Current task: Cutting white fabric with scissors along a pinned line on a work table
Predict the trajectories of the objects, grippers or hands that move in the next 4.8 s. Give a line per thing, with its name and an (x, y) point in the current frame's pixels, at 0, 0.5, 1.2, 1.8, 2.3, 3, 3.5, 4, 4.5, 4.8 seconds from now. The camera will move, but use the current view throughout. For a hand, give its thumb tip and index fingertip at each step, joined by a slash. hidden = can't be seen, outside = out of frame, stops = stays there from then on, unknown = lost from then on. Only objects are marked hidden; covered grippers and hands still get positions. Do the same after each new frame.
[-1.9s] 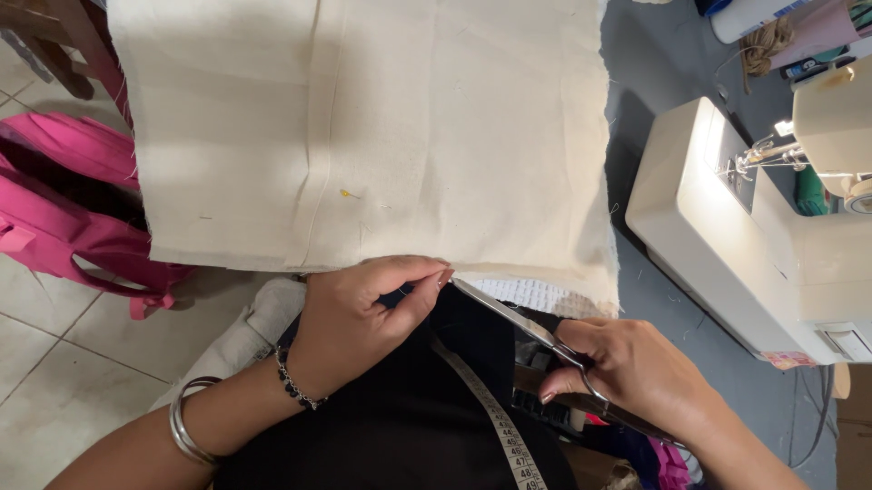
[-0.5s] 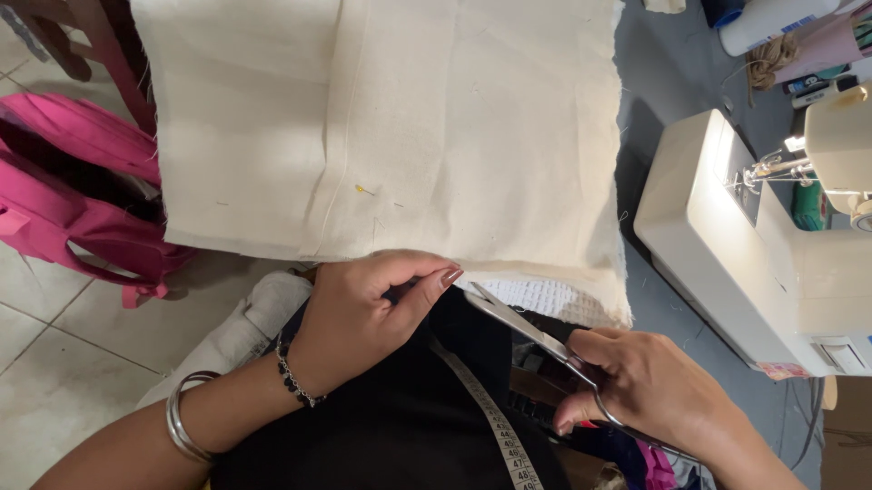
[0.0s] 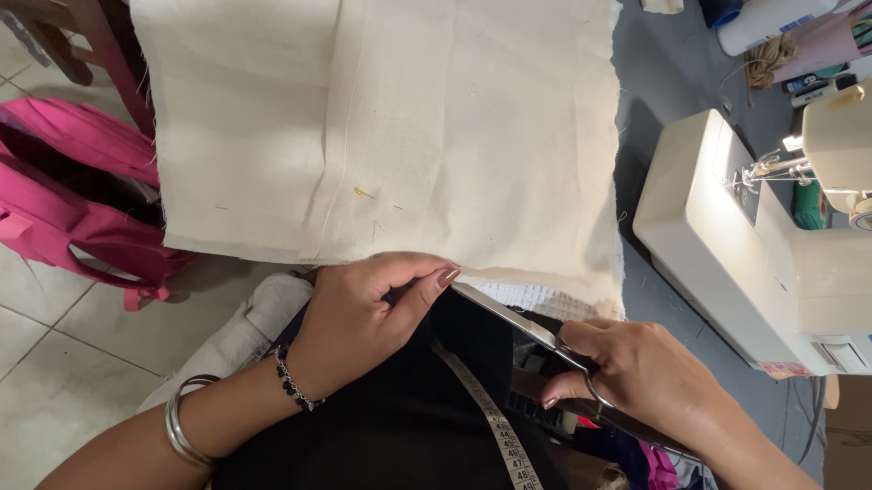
large metal scissors: (556, 344) (553, 349) (553, 338) (555, 341) (549, 335) (542, 327) (545, 330) (548, 331) (544, 329) (541, 329)
pinned off-white fabric: (388, 142) (388, 140) (378, 141) (375, 143) stops
left hand: (445, 282)/(453, 272) (434, 316)/(437, 262) (415, 280)/(420, 267) (413, 278)/(418, 271) (412, 278)/(415, 272) (406, 276)/(411, 276) stops
right hand: (541, 400)/(596, 367) (538, 401)/(591, 373) (544, 402)/(603, 362) (556, 410)/(614, 370) (546, 390)/(593, 361) (543, 390)/(578, 350) (544, 390)/(576, 348) (549, 385)/(589, 351) (547, 396)/(582, 354) (543, 386)/(557, 342)

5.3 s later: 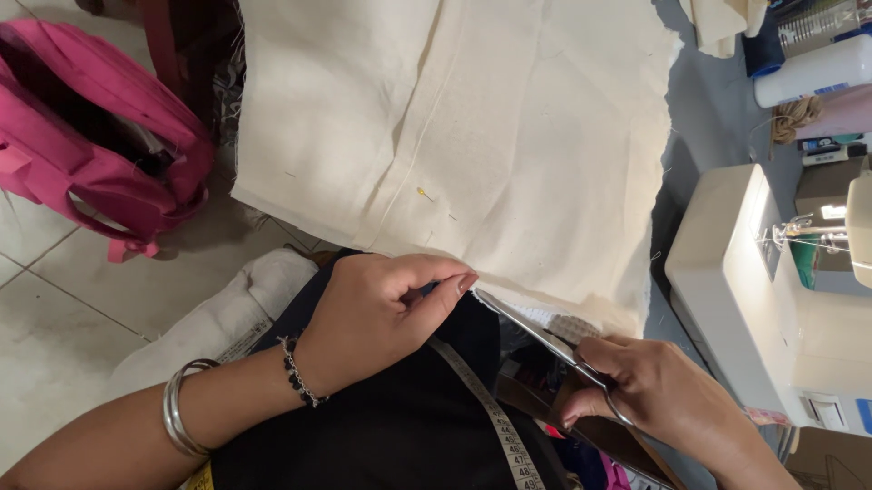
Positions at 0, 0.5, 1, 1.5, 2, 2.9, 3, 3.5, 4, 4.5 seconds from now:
large metal scissors: (567, 355) (569, 359) (571, 359) (591, 341) (519, 291) (564, 304) (566, 308) (583, 397) (582, 383) (581, 380)
pinned off-white fabric: (452, 147) (454, 147) (455, 148) (458, 152) (486, 152) (518, 191) (515, 192) (500, 198) (502, 192) (500, 187)
left hand: (461, 283)/(469, 283) (460, 285)/(470, 282) (465, 289)/(475, 286) (459, 297)/(485, 264) (469, 300)/(468, 272) (513, 330)/(518, 318) (509, 328)/(511, 321) (504, 326)/(508, 318) stops
right hand: (560, 414)/(600, 405) (560, 424)/(614, 400) (560, 417)/(621, 393) (543, 373)/(567, 306) (505, 331)/(525, 283) (554, 332)/(564, 333) (551, 340)/(560, 332) (567, 447)/(623, 426) (561, 431)/(617, 410) (562, 429)/(624, 407)

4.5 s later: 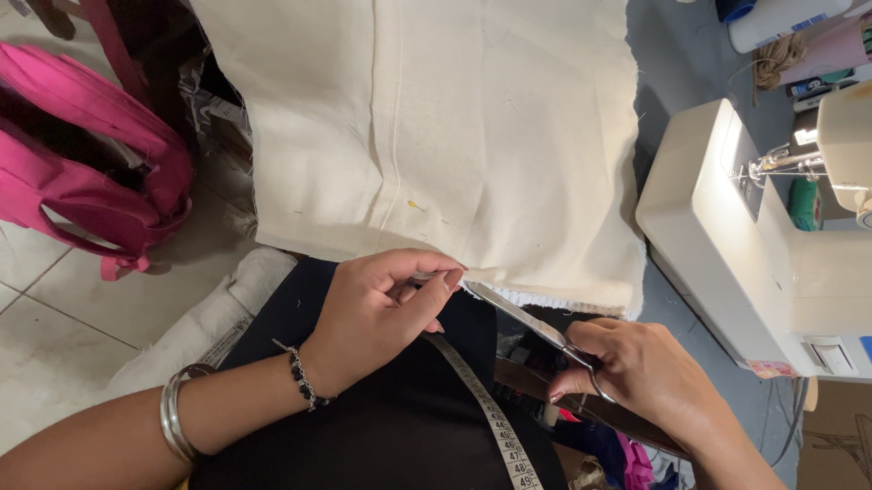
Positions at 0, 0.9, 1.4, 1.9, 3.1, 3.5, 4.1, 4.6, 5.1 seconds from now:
large metal scissors: (560, 342) (562, 342) (555, 340) (558, 342) (483, 288) (487, 242) (546, 297) (535, 337) (537, 337)
pinned off-white fabric: (439, 140) (436, 142) (436, 141) (436, 141) (440, 136) (453, 141) (457, 132) (454, 141) (451, 141)
left hand: (456, 282)/(463, 279) (454, 282)/(463, 278) (448, 279)/(457, 286) (446, 277)/(457, 281) (456, 292)/(463, 255) (451, 295)/(465, 271) (450, 273)/(455, 265) stops
right hand: (544, 393)/(605, 364) (550, 398)/(613, 363) (544, 392)/(595, 363) (548, 401)/(605, 365) (488, 316)/(490, 267) (498, 265)/(511, 267) (518, 379)/(556, 333) (524, 397)/(581, 367) (521, 390)/(580, 364)

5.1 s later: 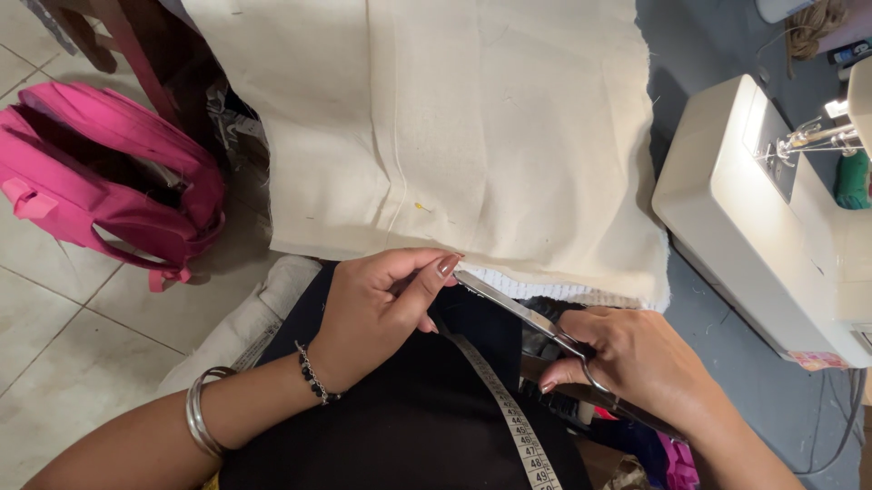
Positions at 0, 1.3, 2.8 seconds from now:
large metal scissors: (550, 331) (783, 371) (567, 339)
pinned off-white fabric: (447, 139) (426, 152) (425, 151)
left hand: (448, 267)/(460, 260) (430, 293)/(438, 264) (426, 275)/(433, 278)
right hand: (536, 384)/(596, 357) (687, 355)/(712, 347) (552, 397)/(612, 367)

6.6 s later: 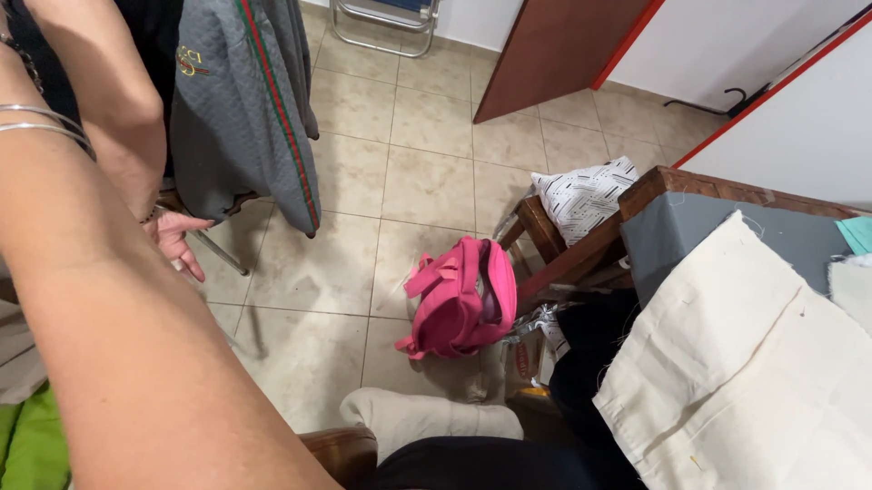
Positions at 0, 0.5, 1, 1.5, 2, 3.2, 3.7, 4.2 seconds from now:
pinned off-white fabric: (756, 381) (756, 381) (756, 381) (756, 381) (764, 380) (842, 404) (845, 416) outside
left hand: (69, 281)/(77, 281) (115, 283)/(123, 285) (313, 219)/(315, 228) (579, 393)/(577, 396) (633, 450)/(637, 442) outside outside outside/(663, 445)

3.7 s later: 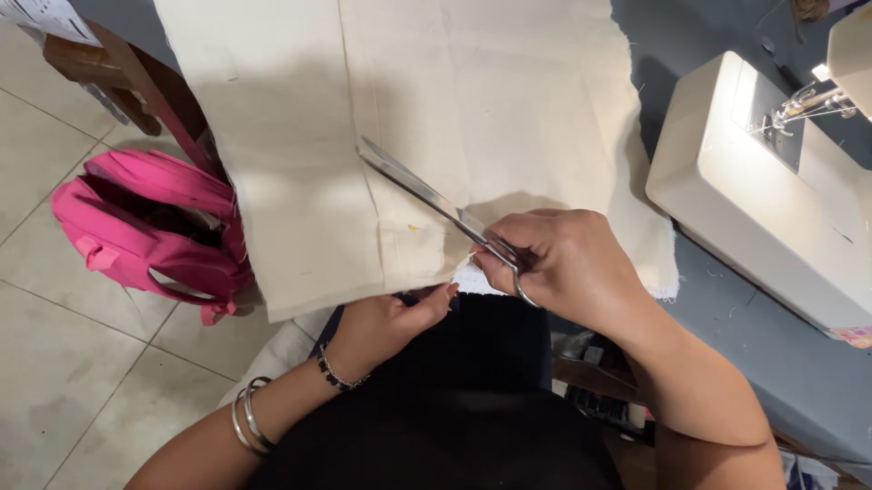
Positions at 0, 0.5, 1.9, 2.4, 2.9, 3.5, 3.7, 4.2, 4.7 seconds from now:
large metal scissors: (466, 225) (468, 237) (556, 326) (553, 322) stops
pinned off-white fabric: (422, 150) (448, 144) (362, 175) (353, 174) (348, 173) (341, 172) (339, 172) (333, 170) (334, 168)
left hand: (445, 292)/(444, 273) (419, 301)/(380, 269) (427, 280)/(431, 270) (425, 282)/(428, 269) (422, 282)/(427, 269) (417, 280)/(426, 269) (415, 280)/(426, 268) (415, 284)/(425, 269) (406, 279)/(412, 261)
right hand: (481, 258)/(486, 257) (476, 267)/(482, 269) (556, 388)/(607, 345) (553, 379)/(603, 344) (557, 389)/(607, 345) (556, 384)/(606, 343) (558, 390)/(609, 345) (554, 379)/(607, 340) (552, 385)/(605, 340)

